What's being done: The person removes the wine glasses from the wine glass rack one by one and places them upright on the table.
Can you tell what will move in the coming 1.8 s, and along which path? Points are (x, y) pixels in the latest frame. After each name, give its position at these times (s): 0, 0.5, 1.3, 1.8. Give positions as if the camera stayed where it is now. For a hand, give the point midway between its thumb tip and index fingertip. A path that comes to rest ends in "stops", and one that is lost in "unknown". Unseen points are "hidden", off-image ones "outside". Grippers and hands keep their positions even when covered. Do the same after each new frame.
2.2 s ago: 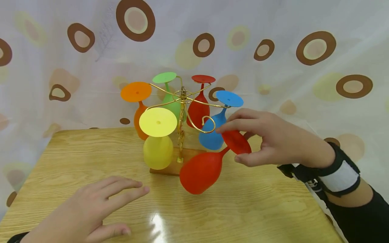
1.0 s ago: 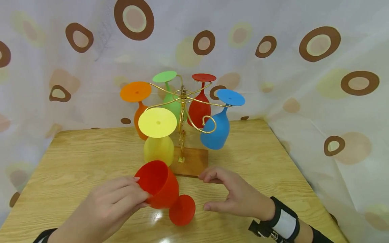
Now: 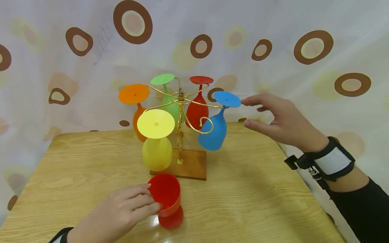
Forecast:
left hand: (166, 214) (168, 218) (172, 222) (165, 210)
right hand: (246, 115) (231, 104) (221, 102) (221, 105)

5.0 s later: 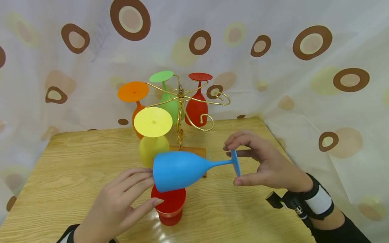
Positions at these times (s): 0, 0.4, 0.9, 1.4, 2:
blue plastic wine glass: (191, 168) (182, 172) (153, 174) (103, 181) (119, 194)
left hand: (168, 189) (162, 189) (127, 191) (85, 195) (123, 202)
right hand: (235, 163) (227, 173) (215, 175) (217, 172) (217, 172)

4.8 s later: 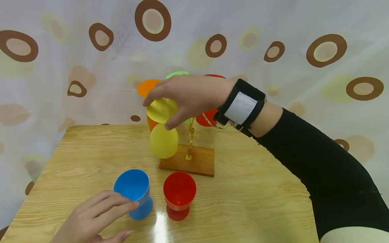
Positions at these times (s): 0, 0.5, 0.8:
yellow plastic wine glass: (163, 133) (174, 130) (181, 133)
right hand: (162, 118) (175, 114) (184, 118)

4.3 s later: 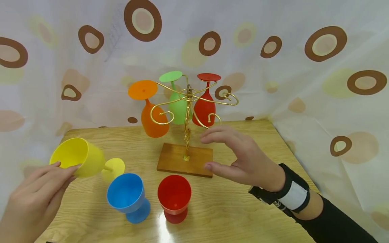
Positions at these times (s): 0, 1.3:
yellow plastic wine glass: (89, 160) (98, 183)
left hand: (86, 174) (106, 190)

